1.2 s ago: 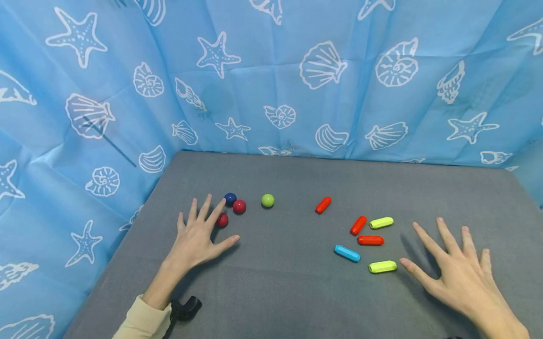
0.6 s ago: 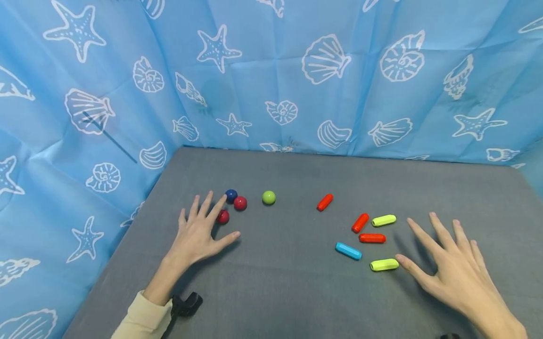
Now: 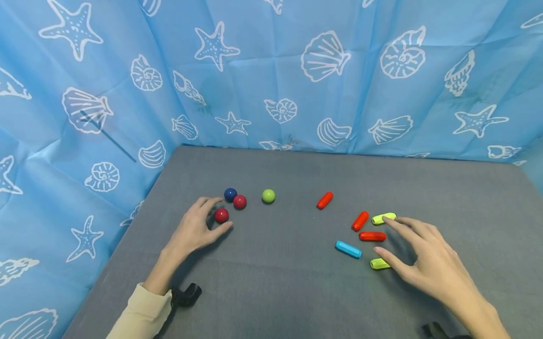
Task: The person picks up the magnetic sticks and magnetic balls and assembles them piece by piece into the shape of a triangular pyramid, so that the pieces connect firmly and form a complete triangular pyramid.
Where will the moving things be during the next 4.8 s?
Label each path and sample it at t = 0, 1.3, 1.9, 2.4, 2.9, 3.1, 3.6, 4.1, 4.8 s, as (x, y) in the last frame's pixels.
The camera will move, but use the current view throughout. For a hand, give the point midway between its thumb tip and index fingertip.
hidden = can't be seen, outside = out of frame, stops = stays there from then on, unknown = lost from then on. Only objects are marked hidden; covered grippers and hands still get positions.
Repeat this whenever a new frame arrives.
red magnetic ball: (221, 216) (224, 219) (227, 222) (230, 225) (246, 235) (258, 242) (282, 256) stops
blue magnetic stick: (349, 250) (349, 249) (320, 256) (311, 258) (310, 259) (310, 258) (310, 258) (309, 258) (305, 260)
left hand: (232, 212) (233, 221) (237, 224) (240, 228) (255, 239) (266, 246) (289, 261) (293, 261) (299, 261)
right hand: (386, 238) (346, 250) (319, 258) (310, 262) (310, 261) (310, 261) (309, 261) (308, 261) (304, 262)

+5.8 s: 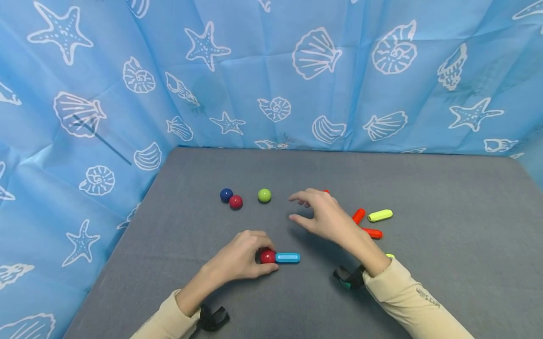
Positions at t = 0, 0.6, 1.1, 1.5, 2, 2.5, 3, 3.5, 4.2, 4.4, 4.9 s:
green magnetic ball: (264, 196) (264, 196) (264, 195) (266, 197) (280, 202) (296, 220) (308, 241) (302, 248) stops
left hand: (283, 261) (280, 261) (279, 261) (279, 261) (280, 260) (278, 259) (278, 259) (277, 258) (279, 257) (284, 254) (309, 247)
right hand: (295, 210) (272, 191) (266, 196) (268, 197) (281, 203) (298, 222) (309, 244) (304, 252) (301, 251) (301, 249) (322, 241)

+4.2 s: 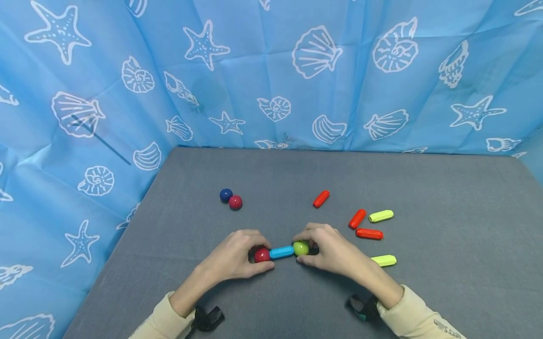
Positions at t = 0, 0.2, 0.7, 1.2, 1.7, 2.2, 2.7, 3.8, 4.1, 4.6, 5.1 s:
red magnetic ball: (262, 255) (262, 255) (260, 260) (259, 265) (267, 277) (278, 280) (283, 275) (305, 271) (308, 267) stops
blue magnetic stick: (282, 251) (282, 251) (284, 249) (279, 246) (270, 256) (272, 259) (273, 256) (287, 262) stops
green magnetic ball: (301, 248) (300, 248) (300, 246) (292, 240) (273, 236) (266, 239) (262, 239) (269, 252) stops
yellow magnetic stick: (384, 261) (384, 261) (384, 261) (384, 261) (384, 261) (382, 257) (379, 258) (335, 237) (320, 235) (304, 233) (287, 237)
left hand: (278, 258) (284, 254) (310, 247) (303, 242) (285, 234) (277, 239) (271, 241) (277, 257) stops
right hand: (301, 252) (301, 249) (322, 241) (364, 247) (377, 261) (380, 267) (377, 266) (336, 243) (322, 240) (307, 239) (293, 242)

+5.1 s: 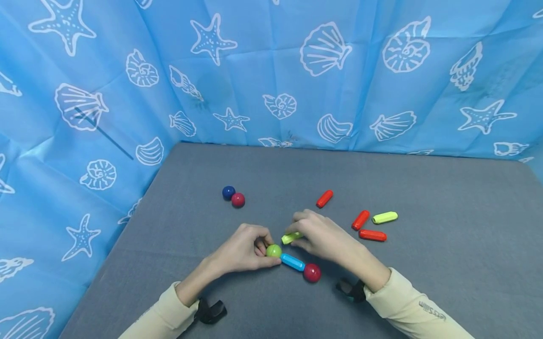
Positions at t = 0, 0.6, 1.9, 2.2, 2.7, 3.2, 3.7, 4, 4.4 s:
red magnetic stick: (372, 235) (372, 235) (372, 235) (372, 235) (374, 234) (368, 237) (350, 234) (335, 234) (313, 234)
right hand: (296, 242) (292, 247) (349, 225) (369, 232) (372, 238) (368, 240) (351, 236) (336, 238) (316, 237)

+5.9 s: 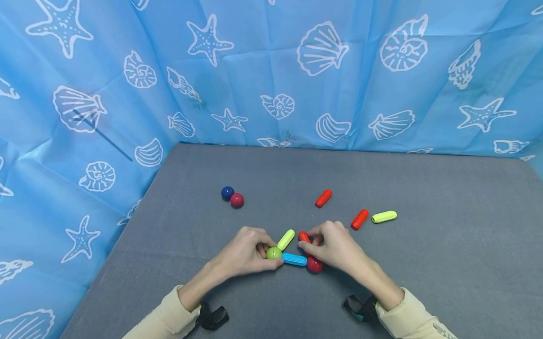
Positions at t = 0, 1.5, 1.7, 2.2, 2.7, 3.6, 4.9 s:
red magnetic ball: (315, 265) (297, 268) (294, 270) (289, 273) (286, 273) (286, 273) (291, 271)
blue magnetic stick: (294, 260) (278, 264) (275, 266) (269, 269) (265, 269) (265, 269) (270, 267)
green magnetic ball: (274, 254) (257, 258) (255, 259) (249, 263) (246, 264) (245, 264) (250, 261)
yellow magnetic stick: (286, 240) (270, 244) (268, 245) (262, 247) (258, 249) (258, 249) (264, 245)
red magnetic stick: (305, 241) (290, 249) (289, 250) (282, 252) (279, 253) (279, 253) (284, 251)
red magnetic ball: (237, 201) (237, 201) (237, 201) (237, 201) (237, 200) (252, 200) (281, 208)
left hand: (286, 257) (268, 261) (266, 262) (261, 266) (258, 268) (257, 268) (262, 265)
right hand: (308, 246) (255, 194) (251, 194) (243, 200) (241, 201) (255, 199) (281, 210)

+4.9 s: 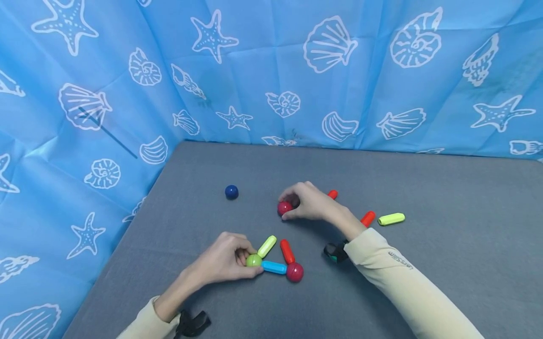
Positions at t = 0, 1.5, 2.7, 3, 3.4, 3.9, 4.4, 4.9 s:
red magnetic ball: (294, 272) (308, 266) stops
blue magnetic stick: (274, 267) (287, 262) stops
green magnetic ball: (254, 262) (266, 258) stops
yellow magnetic stick: (267, 246) (279, 241) stops
red magnetic stick: (288, 251) (300, 250) (300, 250) (299, 246) (299, 244) stops
red magnetic ball: (285, 208) (291, 226) stops
left hand: (265, 265) (277, 262) stops
right hand: (286, 210) (294, 227) (302, 235) (301, 251) (300, 246) (300, 242) (313, 233) (345, 222)

